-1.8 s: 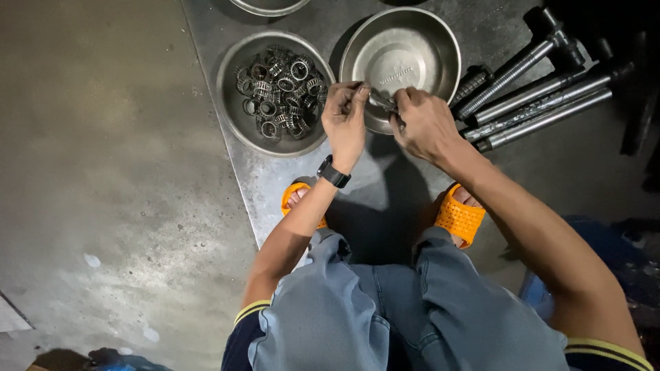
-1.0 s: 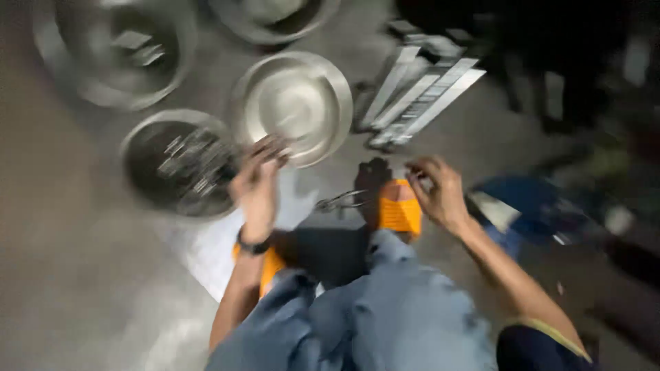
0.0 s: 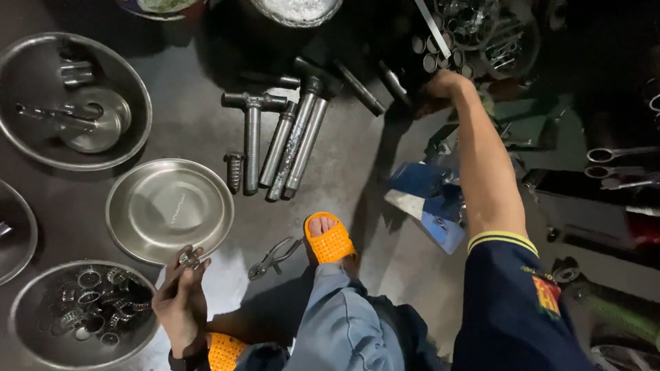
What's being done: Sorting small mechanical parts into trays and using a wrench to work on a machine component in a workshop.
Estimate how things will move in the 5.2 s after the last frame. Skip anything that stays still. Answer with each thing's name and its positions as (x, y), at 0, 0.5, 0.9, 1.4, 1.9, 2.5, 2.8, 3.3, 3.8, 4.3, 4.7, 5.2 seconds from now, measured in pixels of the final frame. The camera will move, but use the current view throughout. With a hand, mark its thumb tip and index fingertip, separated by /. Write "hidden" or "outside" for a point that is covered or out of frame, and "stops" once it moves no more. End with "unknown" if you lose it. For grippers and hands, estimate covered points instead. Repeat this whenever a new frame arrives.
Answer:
small needle bearing cage: (190, 260) (183, 267) (160, 276) (134, 311) (143, 312) (166, 291) (177, 288) (182, 282) (133, 293) (107, 293) (121, 278) (129, 279)
dark cylindrical metal container: hidden hidden (204, 194) (138, 248) (152, 235) (224, 197) (423, 109) hidden hidden hidden hidden hidden
left hand: (191, 271)/(193, 265) (185, 277)/(184, 264) (165, 284)/(174, 280) (138, 319)/(143, 309) (145, 321)/(148, 312) (167, 302)/(174, 296) (176, 299)/(182, 290) (181, 294)/(187, 284) (144, 302)/(142, 293) (115, 300)/(109, 292) (128, 286)/(122, 278) (139, 285)/(133, 279)
right hand: (422, 91)/(430, 93) (419, 113)/(428, 110) (214, 205)/(208, 149) (175, 244)/(117, 259) (182, 235)/(128, 242) (227, 209)/(217, 185) (415, 115)/(428, 97) (437, 81)/(453, 57) (208, 231)/(193, 221) (163, 257)/(152, 245) (135, 273)/(132, 261) (131, 254)/(142, 245)

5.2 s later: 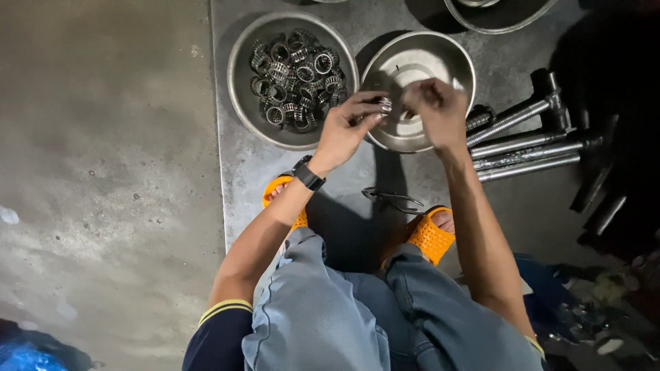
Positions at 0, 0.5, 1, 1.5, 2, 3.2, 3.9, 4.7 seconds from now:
metal pliers: (389, 198) (389, 198) (389, 198) (389, 198) (389, 198) (415, 124) (412, 122) (400, 170)
small needle bearing cage: (385, 104) (375, 91) (392, 95) (374, 91) (391, 98) (414, 101) (417, 109) (402, 106)
left hand: (384, 116)/(387, 107) (367, 101)/(375, 92) (388, 105)/(392, 96) (369, 99)/(376, 87) (390, 108)/(392, 100) (410, 104)/(414, 106) (410, 111)/(412, 116) (395, 114)/(398, 116)
right hand: (405, 90)/(410, 92) (401, 102)/(397, 92) (399, 105)/(402, 95) (385, 110)/(386, 104) (399, 107)/(401, 95) (426, 145)/(434, 142) (424, 142)/(428, 139) (413, 170)/(415, 151)

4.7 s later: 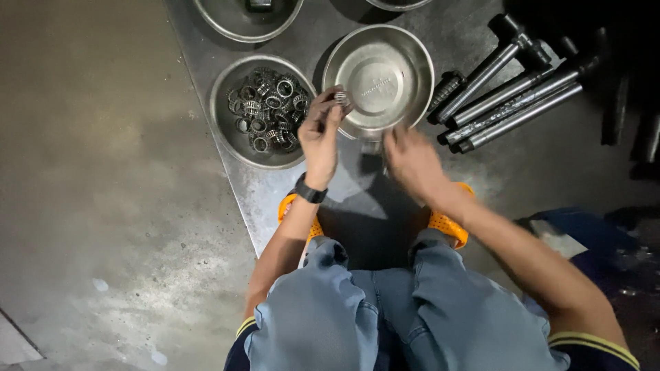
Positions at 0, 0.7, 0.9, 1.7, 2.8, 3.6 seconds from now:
metal pliers: (386, 157) (387, 190) stops
small needle bearing cage: (340, 98) (457, 151) hidden hidden hidden hidden
empty steel bowl: (377, 81) (377, 81) (377, 81) (386, 96) (393, 112) (356, 118)
left hand: (336, 107)/(342, 108) (454, 157)/(448, 152) (402, 158)/(405, 157) (358, 138)/(362, 141) (358, 142)/(356, 155) (333, 157)/(335, 167)
right hand: (392, 152)/(387, 134) (454, 165)/(457, 160) (637, 160)/(646, 156) (564, 159)/(555, 169) (631, 149)/(632, 145) outside

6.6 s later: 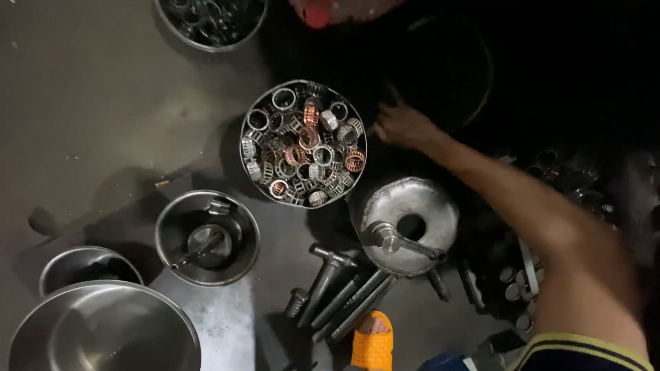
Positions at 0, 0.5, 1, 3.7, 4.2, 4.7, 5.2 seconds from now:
empty steel bowl: hidden hidden (128, 309) hidden hidden (67, 259) (530, 145)
round tin of silver and copper bearing cages: (303, 142) (303, 142) (303, 142) (447, 70) (440, 78) (417, 88) (417, 88)

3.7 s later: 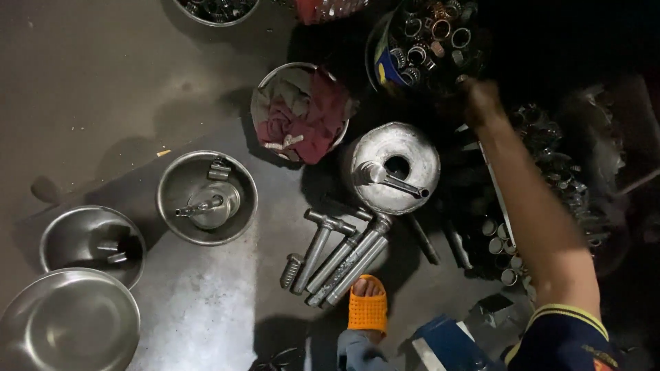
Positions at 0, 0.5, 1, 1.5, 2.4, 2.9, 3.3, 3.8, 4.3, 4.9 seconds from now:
empty steel bowl: hidden hidden (78, 204) (489, 37) (433, 50) (419, 50) stops
round tin of silver and copper bearing cages: (429, 43) (423, 49) (404, 58) (404, 58) (404, 58) (404, 58) hidden hidden hidden hidden
connecting rod with crank pin: (392, 180) (392, 180) (392, 180) (392, 180) (392, 180) (392, 180) (392, 178) (393, 174) (393, 170) outside
right hand: (456, 78)/(456, 81) (451, 73)/(449, 71) (468, 89)/(464, 89) (546, 53)/(533, 53) (491, 64)/(493, 60) unknown

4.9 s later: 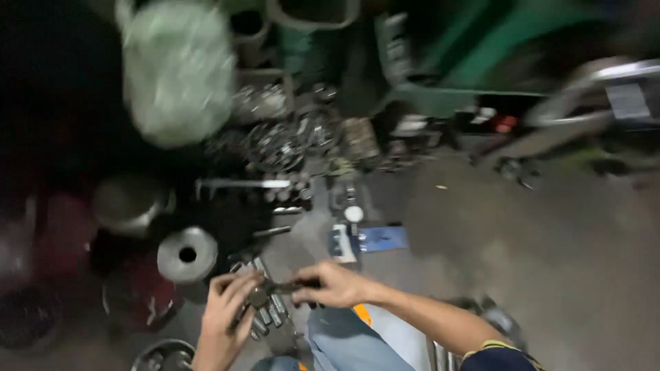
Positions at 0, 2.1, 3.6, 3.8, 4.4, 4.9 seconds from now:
left hand: (254, 300)/(261, 277) outside outside outside unknown

